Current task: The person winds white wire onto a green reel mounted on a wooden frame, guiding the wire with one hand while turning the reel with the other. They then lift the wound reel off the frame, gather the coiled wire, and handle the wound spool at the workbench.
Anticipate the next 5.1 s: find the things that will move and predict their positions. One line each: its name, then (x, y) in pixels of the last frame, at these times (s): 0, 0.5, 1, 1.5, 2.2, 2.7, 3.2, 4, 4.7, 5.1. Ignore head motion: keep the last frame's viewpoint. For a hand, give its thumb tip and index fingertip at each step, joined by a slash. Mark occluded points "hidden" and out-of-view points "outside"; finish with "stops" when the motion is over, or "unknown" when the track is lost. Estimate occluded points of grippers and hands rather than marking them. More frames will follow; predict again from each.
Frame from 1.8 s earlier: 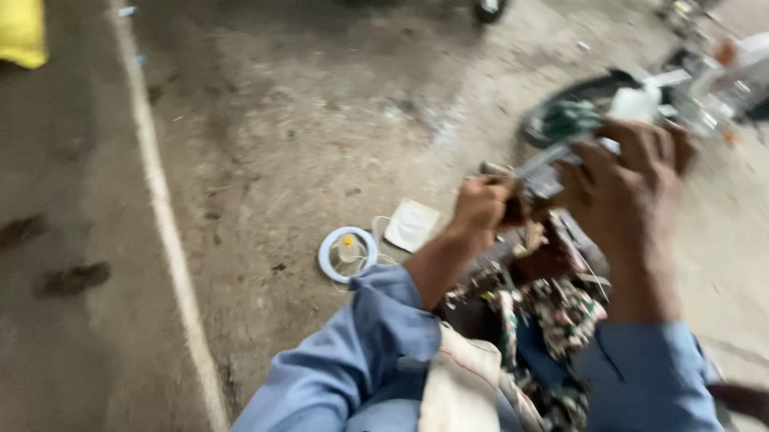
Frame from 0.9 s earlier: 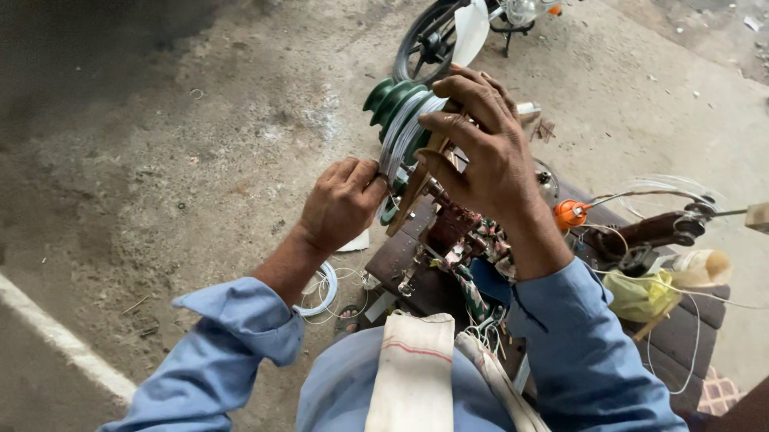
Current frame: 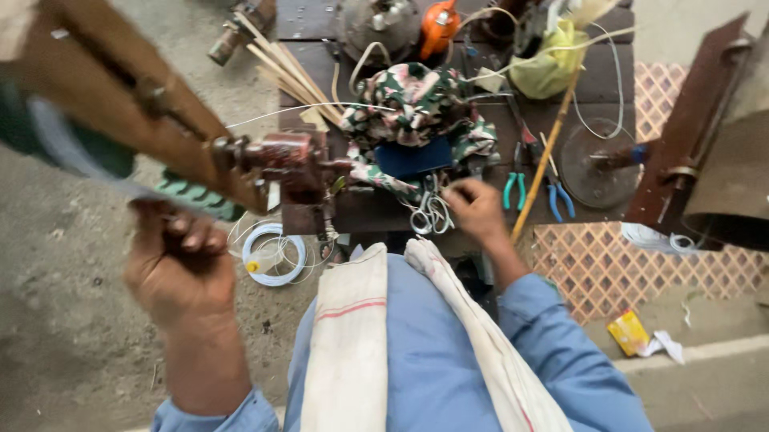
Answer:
green stepped reel on wooden frame, wound with white wire: (84, 120) (146, 148) stops
large steel scissors: (430, 204) (432, 204) (438, 204) (457, 190) (466, 231) (437, 240) (439, 236) (457, 221) (434, 198) (443, 205)
short piece of white tie wire: hidden hidden (417, 208) (424, 204) (414, 192) (396, 193) (392, 190) (394, 187) (393, 187) (398, 195)
left hand: (130, 212)/(158, 215) (292, 235)/(308, 242) (408, 233)/(410, 204) (418, 216)/(408, 183) (421, 211)/(416, 189) (386, 189)/(381, 184) (383, 189)/(367, 176) (384, 200)/(387, 197) (390, 201)/(378, 196) (385, 199)/(374, 196)
right hand: (444, 191)/(447, 188) (427, 225)/(436, 213) (440, 223)/(445, 207) (457, 203)/(454, 202) (470, 263)/(471, 268) (451, 268)/(446, 275) (460, 269)/(457, 261) (472, 249)/(471, 249) (443, 225)/(447, 226) (457, 238)/(462, 237)

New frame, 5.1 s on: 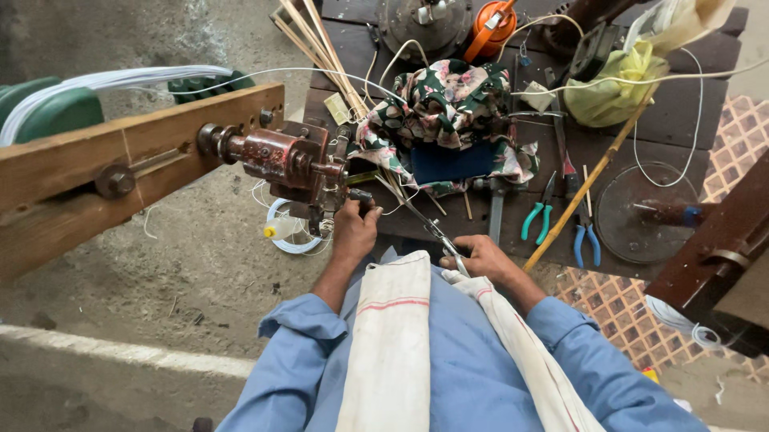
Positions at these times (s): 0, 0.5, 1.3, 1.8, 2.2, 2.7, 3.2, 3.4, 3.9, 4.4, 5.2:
green stepped reel on wooden frame, wound with white wire: (90, 144) (90, 144) (90, 144) (90, 144) (90, 144) (47, 62) (44, 56) (43, 42) (33, 29) (105, 99) (61, 81)
large steel scissors: (434, 229) (476, 209) (514, 187) stops
short piece of white tie wire: (394, 206) (398, 226) (271, 257) (141, 249) (86, 156) (50, 138) (60, 131) (72, 134) hidden hidden (105, 122)
left hand: (380, 208)/(370, 202) (384, 224)/(377, 220) (269, 250)/(258, 241) (137, 237)/(137, 227) (132, 157)/(149, 152) (127, 137)/(147, 130) (117, 143)/(132, 102) (106, 138)/(132, 107) (98, 106)/(130, 107) (98, 126)/(113, 121) (106, 131)/(111, 117)
right hand: (445, 264)/(453, 264) (464, 244)/(474, 245) (285, 271)/(274, 256) (122, 283)/(101, 273) outside outside outside (27, 156)/(1, 146) (26, 165)/outside (52, 126)/(47, 125) (53, 142)/(5, 136)

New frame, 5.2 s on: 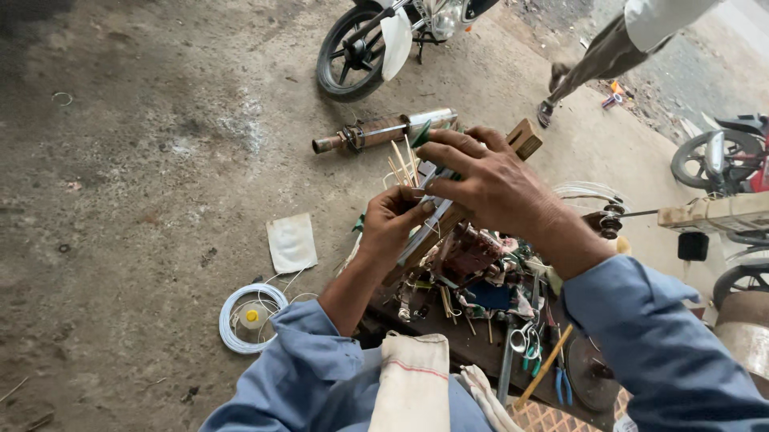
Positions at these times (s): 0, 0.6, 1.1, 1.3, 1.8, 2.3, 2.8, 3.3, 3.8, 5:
green stepped reel on wooden frame, wound with white wire: (439, 174) (448, 153) (448, 147) (445, 146) (446, 140) (449, 137) (460, 139) (469, 144) (471, 138) (448, 184)
short piece of white tie wire: (425, 199) (424, 195) (423, 192) (423, 191) (425, 182) hidden hidden hidden hidden hidden
left hand: (427, 205)/(426, 198) (426, 209)/(424, 201) (422, 203)/(422, 195) (422, 202)/(427, 198) (426, 191)/(428, 193) (430, 204)/(430, 186) (418, 197)/(422, 187) (416, 201)/(423, 186) (414, 192)/(432, 177) (425, 182)/(425, 172)
right hand: (447, 205)/(428, 191) (447, 201)/(428, 189) (447, 198)/(431, 185) (444, 190)/(429, 179) (447, 185)/(435, 173) (444, 190)/(433, 178) (441, 186)/(435, 177) (436, 192)/(442, 187) (448, 186)/(444, 177) (449, 174)/(442, 167)

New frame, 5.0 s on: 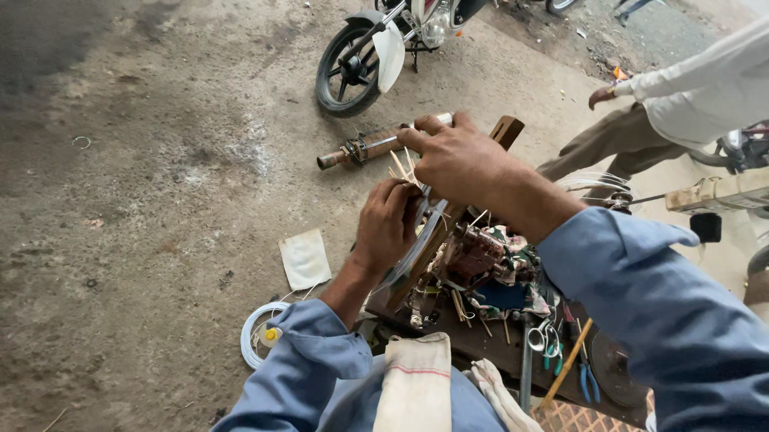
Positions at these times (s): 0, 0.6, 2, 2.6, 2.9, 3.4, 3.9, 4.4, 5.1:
green stepped reel on wooden frame, wound with white wire: (439, 204) (437, 200) (450, 158) (454, 155) (455, 156) (459, 153) (458, 154) (457, 156) (438, 151)
left hand: (417, 201)/(416, 191) (408, 204)/(412, 191) (387, 215)/(401, 210) (397, 201)/(390, 212) (392, 224)/(400, 206) (396, 217)/(404, 202) (402, 221)/(404, 209) (406, 216)/(406, 214) (393, 211)/(404, 223)
right hand: (440, 192)/(432, 185) (427, 205)/(425, 195) (408, 218)/(416, 212) (409, 220)/(421, 218) (419, 219)/(424, 213) (419, 216)/(424, 209) (425, 218)/(430, 211) (426, 216)/(428, 209) (417, 235)/(424, 212)

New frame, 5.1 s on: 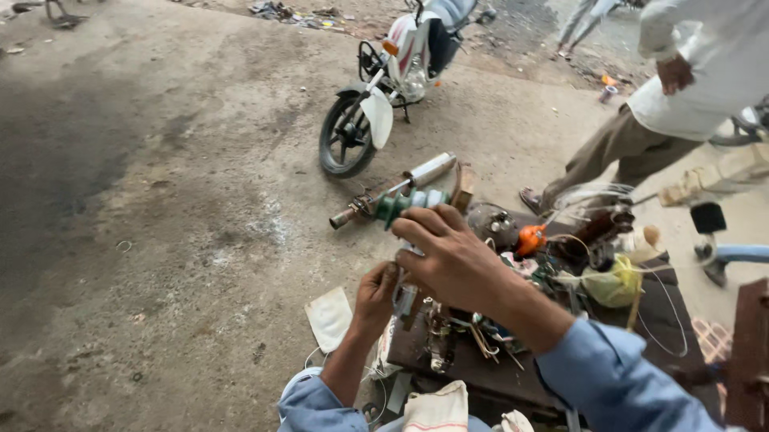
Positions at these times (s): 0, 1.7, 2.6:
green stepped reel on wooden frame, wound with white wire: (418, 206) hidden (367, 240)
left hand: (393, 263)/(406, 272) (429, 270)/(436, 274) (354, 286)/(366, 288)
right hand: (408, 283)/(409, 262) outside (459, 266)/(459, 263)

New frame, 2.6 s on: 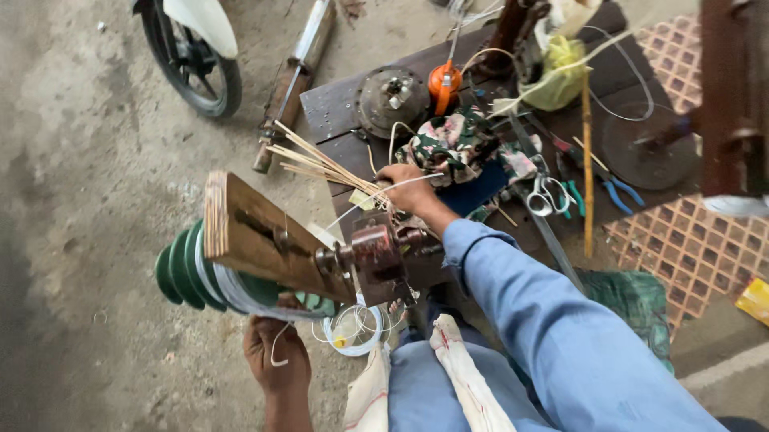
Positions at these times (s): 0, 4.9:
left hand: (259, 322)/(278, 304) (354, 250)/(358, 258)
right hand: (375, 182)/(374, 177) outside

